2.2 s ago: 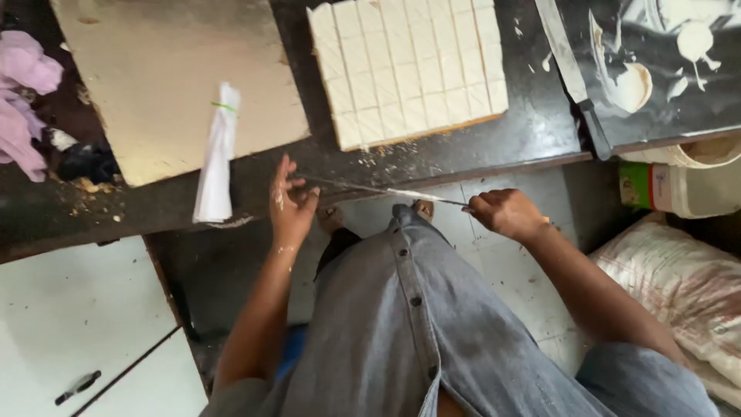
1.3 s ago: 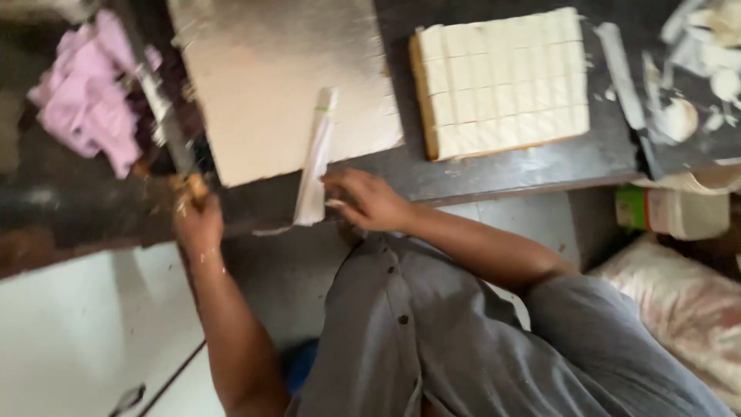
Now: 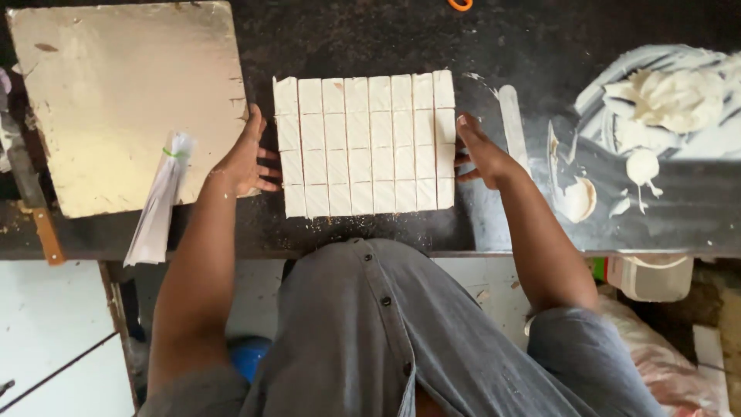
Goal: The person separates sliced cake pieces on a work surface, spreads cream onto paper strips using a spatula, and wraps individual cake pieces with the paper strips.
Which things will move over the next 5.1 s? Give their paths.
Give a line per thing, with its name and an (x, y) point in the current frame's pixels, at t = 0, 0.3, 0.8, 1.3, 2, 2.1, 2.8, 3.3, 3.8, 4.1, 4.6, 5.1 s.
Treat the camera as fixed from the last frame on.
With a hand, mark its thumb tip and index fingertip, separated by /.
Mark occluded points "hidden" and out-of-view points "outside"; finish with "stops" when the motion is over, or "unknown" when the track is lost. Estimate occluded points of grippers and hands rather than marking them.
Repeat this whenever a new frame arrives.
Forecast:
block of sliced frosted cake: (364, 111) (361, 119) (350, 130) (353, 122) (408, 81) (412, 81) (428, 83) (428, 83) (428, 83) (428, 83) (428, 83) (419, 150)
block of sliced frosted cake: (368, 181) (363, 186) (345, 184) (345, 184) (345, 184) (345, 184) (359, 189) (371, 170) (397, 167) (399, 155) (407, 148) (359, 166)
left hand: (254, 106)/(263, 121) (254, 108)/(258, 123) (255, 107)/(262, 123) (258, 97)/(268, 120) (364, 14)/(359, 41) (371, 9)/(366, 39) (271, 161)/(286, 173) (322, 83)/(321, 105) (329, 156)/(326, 155) (336, 136)/(335, 140) (328, 123)/(337, 132) (396, 241)/(337, 201)
right hand: (459, 120)/(460, 114) (445, 126)/(453, 116) (437, 115)/(443, 113) (445, 102)/(439, 115) (495, 133)/(478, 141) (497, 142)/(480, 148) (440, 169)/(442, 167) (443, 199)/(451, 201) (448, 212)/(465, 209) (452, 196)/(466, 194) (467, 191)/(477, 186) (457, 194)/(507, 134)

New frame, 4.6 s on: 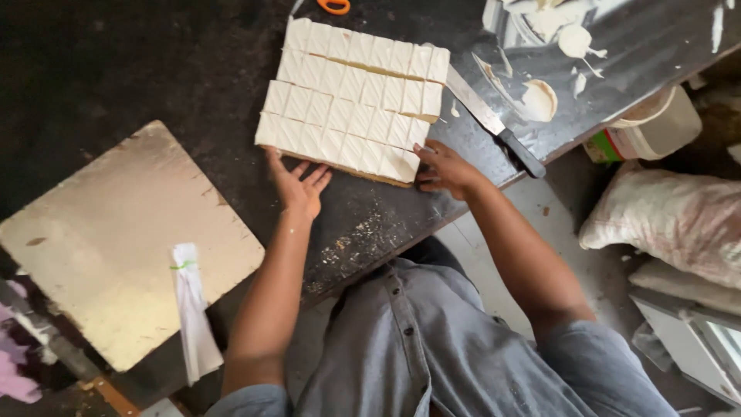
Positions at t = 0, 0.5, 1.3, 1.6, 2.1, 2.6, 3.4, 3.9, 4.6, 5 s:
block of sliced frosted cake: (365, 70) (336, 108) (338, 125) (310, 129) (289, 89) (292, 85) (285, 66) (245, 97) stops
block of sliced frosted cake: (342, 133) (305, 168) (315, 190) (272, 184) (234, 132) (235, 126) (232, 108) (197, 140) stops
left hand: (265, 150)/(280, 156) (379, 224)/(308, 215) (382, 224)/(319, 227) (331, 229)/(265, 220) (292, 207)/(221, 180) (203, 159)/(172, 153) outside/(164, 2) (200, 17)/outside (210, 323)/(204, 285) (38, 396)/(20, 402)
right hand: (418, 148)/(427, 141) (411, 156)/(424, 80) (405, 172)/(418, 105) (371, 190)/(386, 127) (346, 173)/(367, 106) (339, 66)/(326, 40) outside (367, 172)/(362, 107) (327, 153)/(318, 96) (227, 268)/(181, 231)

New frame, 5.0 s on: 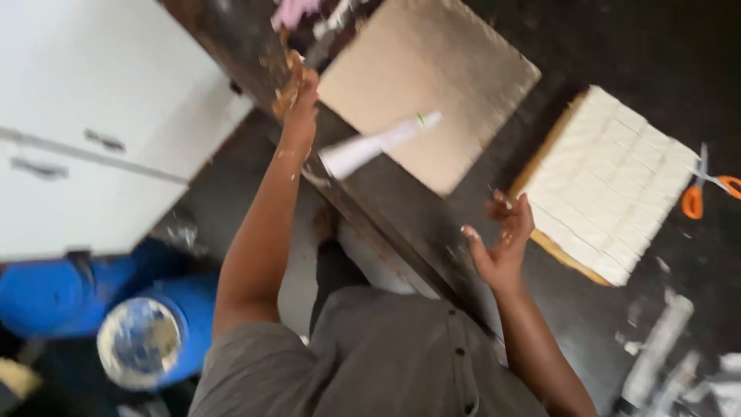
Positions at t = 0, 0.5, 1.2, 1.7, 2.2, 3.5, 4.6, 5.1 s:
pink cloth: (296, 12) outside outside (331, 25) (356, 117) hidden outside outside
bundle of paper strips with green band: (377, 145) (377, 145) (377, 145) (377, 145) (377, 145) (416, 232) (376, 187) (385, 182)
left hand: (311, 78)/(291, 54) (304, 4)/outside (295, 15)/outside (324, 49)/(347, 46) (360, 107)/(369, 84) (415, 208)/(421, 183) (357, 178)/(319, 145) (384, 196)/(392, 168)
right hand: (470, 227)/(528, 198) (391, 136)/(429, 98) (244, 45)/(256, 9) (335, 23)/(323, 12) (343, 159)/(353, 143) (471, 304)/(492, 306) (422, 214)/(432, 208) (428, 210)/(434, 211)

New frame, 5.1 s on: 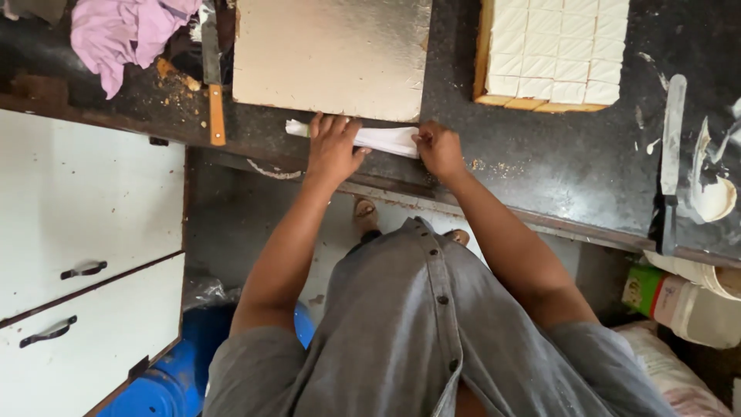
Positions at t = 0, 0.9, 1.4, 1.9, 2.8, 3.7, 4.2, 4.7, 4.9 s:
bundle of paper strips with green band: (361, 138) (369, 143) (377, 145) (347, 138) (351, 126) stops
single white paper strip: hidden hidden hidden (454, 150) (488, 155) (395, 137) (459, 152) (526, 150) (499, 166)
metal spatula with black handle: (670, 164) (670, 164) (670, 164) (670, 164) (672, 139) (474, 196) (574, 213) (676, 164) (723, 221)
left hand: (369, 151)/(359, 122) (335, 150)/(332, 134) (324, 153)/(329, 143) (298, 148)/(291, 119) (477, 147)/(486, 118) (389, 112)/(384, 73) (484, 137)/(481, 134) (528, 143)/(534, 126) (515, 146)/(518, 142)
right hand: (415, 137)/(421, 133) (423, 136)/(427, 129) (431, 135)/(437, 128) (504, 137)/(513, 132) (635, 173)/(658, 155) (492, 246)/(486, 215) (559, 238)/(563, 210) (638, 217)/(656, 184) (670, 233)/(695, 224)

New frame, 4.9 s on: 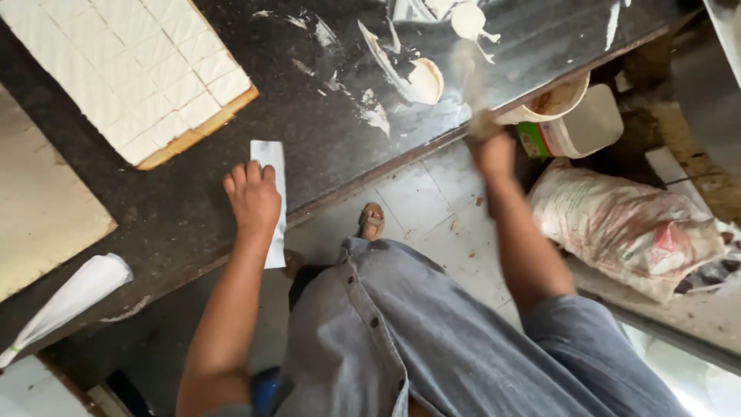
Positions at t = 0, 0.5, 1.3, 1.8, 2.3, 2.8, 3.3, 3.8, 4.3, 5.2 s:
single white paper strip: (271, 203) (264, 180) (296, 154) (294, 165) (300, 169) (301, 190) (297, 167) (276, 207) (437, 216) (437, 216)
metal spatula with black handle: (477, 104) (444, 67) (353, 124) (389, 153) (419, 172) (369, 178) (353, 183) (341, 185) (365, 174) (502, 376)
left hand: (269, 177)/(269, 171) (282, 186)/(274, 162) (285, 192)/(290, 171) (264, 207)/(251, 193) (260, 211)/(264, 198) (252, 193)/(251, 188) (252, 191)/(248, 183) (277, 158)/(293, 130) (336, 200)/(339, 191) (372, 324)/(376, 312)
right hand: (466, 131)/(475, 111) (446, 101)/(455, 65) (390, 137)/(385, 119) (429, 149)/(427, 121) (445, 167)/(449, 139) (398, 169)/(402, 141) (381, 174)/(386, 146) (373, 178)/(380, 150) (380, 183)/(386, 153) (466, 379)/(483, 373)

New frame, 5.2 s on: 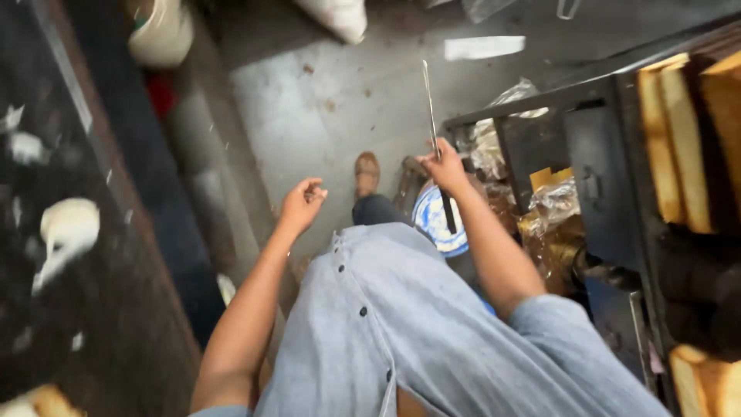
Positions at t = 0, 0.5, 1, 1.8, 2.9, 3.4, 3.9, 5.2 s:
bundle of paper strips with green band: (134, 385) (134, 385) (134, 385) (74, 297) (82, 274) (69, 277) (57, 283) (33, 262)
metal spatula with black handle: (435, 141) (455, 114) outside (16, 182) (8, 202) outside outside outside
left hand: (327, 199)/(321, 188) (365, 156)/(360, 142) (297, 100)/(285, 88) (53, 244)/(60, 275) (82, 249)/(73, 247) (57, 260)/(33, 268) (58, 260)/(30, 270) outside
right hand: (422, 163)/(430, 145) (437, 128)/(445, 112) (343, 19)/outside (80, 186)/(43, 186) (52, 222)/(21, 204) (46, 213)/(9, 199) (26, 227)/outside outside

